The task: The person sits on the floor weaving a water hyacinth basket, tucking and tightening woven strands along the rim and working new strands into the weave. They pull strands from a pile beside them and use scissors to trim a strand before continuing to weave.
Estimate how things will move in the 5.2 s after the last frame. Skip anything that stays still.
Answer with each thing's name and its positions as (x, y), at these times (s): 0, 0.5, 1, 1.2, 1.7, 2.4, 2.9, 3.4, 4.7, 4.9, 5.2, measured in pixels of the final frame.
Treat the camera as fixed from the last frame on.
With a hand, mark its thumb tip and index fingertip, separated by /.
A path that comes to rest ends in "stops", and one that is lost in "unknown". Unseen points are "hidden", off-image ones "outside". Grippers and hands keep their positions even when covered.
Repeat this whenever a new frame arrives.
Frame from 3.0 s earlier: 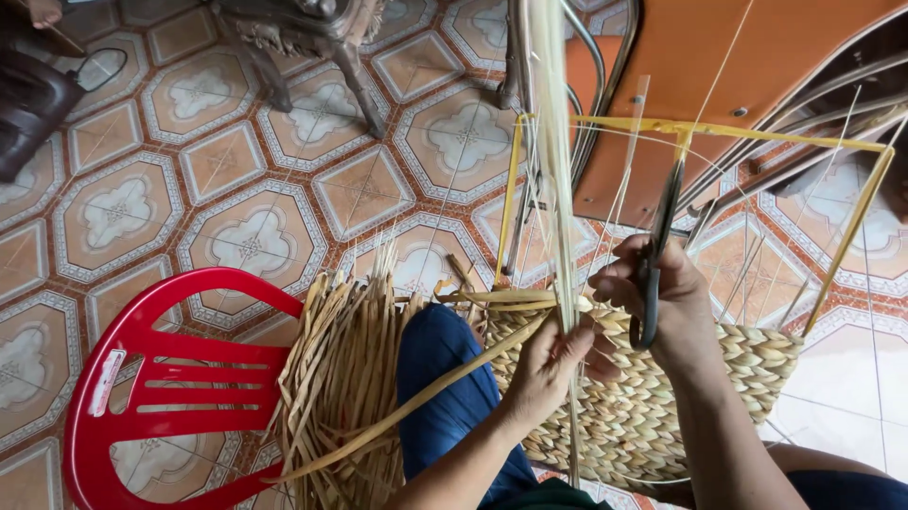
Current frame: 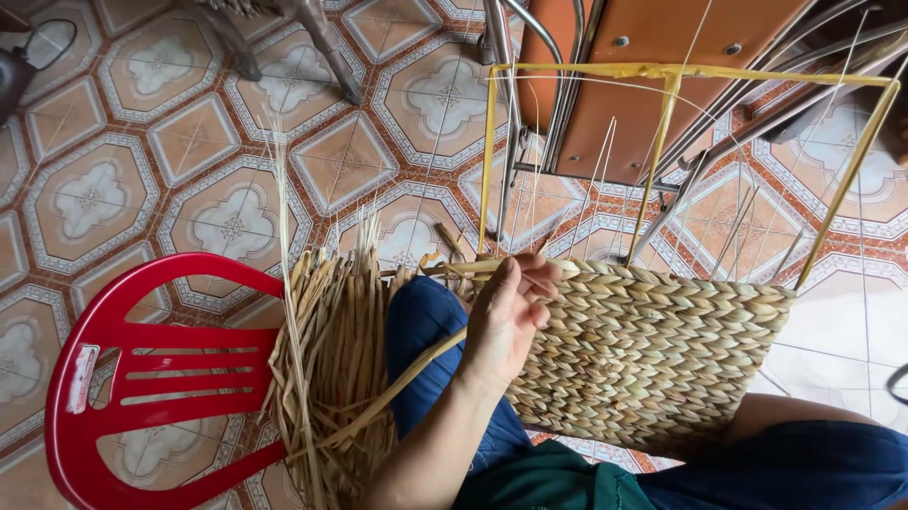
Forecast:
black scissors: hidden (735, 245) (749, 204) (766, 197) (902, 323) hidden hidden hidden hidden hidden hidden
woven basket panel on yellow frame: (645, 326) (645, 326) (645, 326) (645, 326) (645, 326) (634, 345) (640, 348) (649, 351) (632, 330) stops
single thin pale stick: hidden (591, 340) (634, 315) (647, 303) (558, 295) hidden hidden (513, 295) hidden hidden (597, 313)
left hand: (511, 265)/(540, 262) (588, 370)/(615, 384) (622, 419)/(624, 399) (614, 406)/(612, 404) (551, 324)/(560, 339) (533, 317)/(549, 332) (539, 321)/(557, 329) (527, 324)/(545, 328) (553, 313)/(570, 317) (583, 331)/(596, 325) (578, 327)/(590, 324)

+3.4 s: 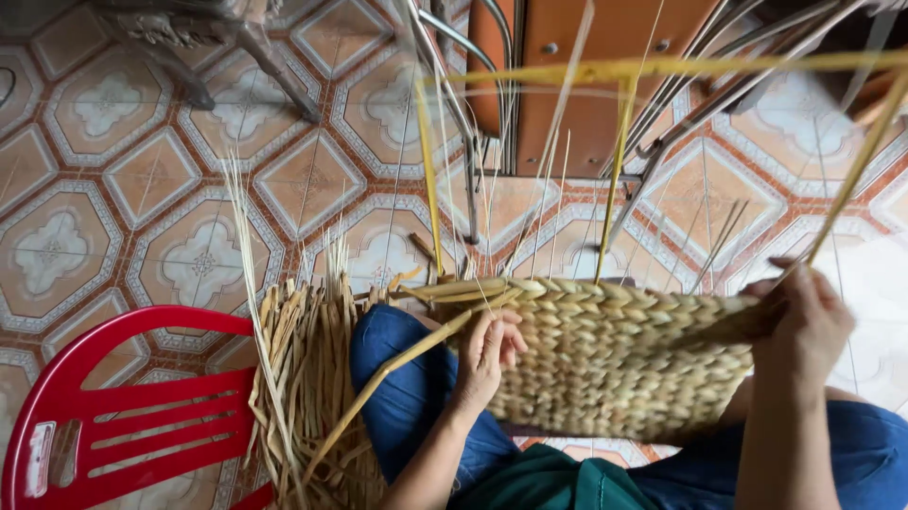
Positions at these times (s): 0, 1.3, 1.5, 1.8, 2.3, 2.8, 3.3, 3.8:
woven basket panel on yellow frame: (610, 337) (602, 315) stops
single thin pale stick: (482, 295) hidden hidden (565, 303) (565, 287) (645, 205) (547, 173) (523, 189)
long water hyacinth strand: (394, 364) (394, 364) (394, 364) (394, 364) (394, 364) (394, 364) (398, 382) hidden
left hand: (499, 322)/(518, 323) (523, 308)/(541, 310) (554, 322)/(566, 315) (549, 319)/(561, 314) (542, 315)/(552, 314) (525, 296)/(504, 268) (516, 288)/(502, 276) (528, 288)/(501, 257)
right hand: (795, 268)/(771, 269) (785, 257)/(763, 246) (597, 301)/(598, 267) (577, 277)/(569, 273) (577, 265)/(566, 258) (594, 227)/(589, 225) (525, 208)/(522, 205) (516, 226)/(509, 220)

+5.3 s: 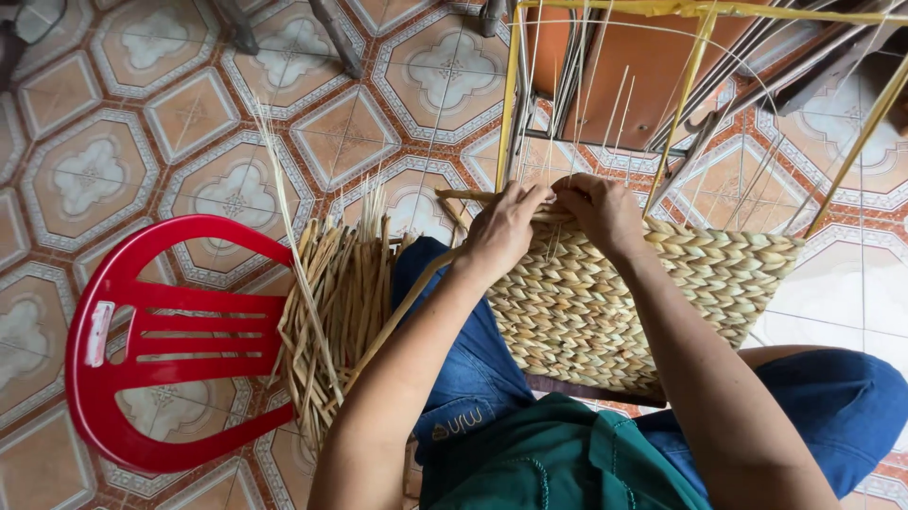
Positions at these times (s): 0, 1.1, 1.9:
long water hyacinth strand: (430, 269) (415, 200) (430, 198)
left hand: (521, 220)/(545, 196) (540, 191)/(528, 176) (545, 217)/(544, 192)
right hand: (560, 193)/(559, 186) (550, 209)/(553, 202) (553, 207)/(551, 197)

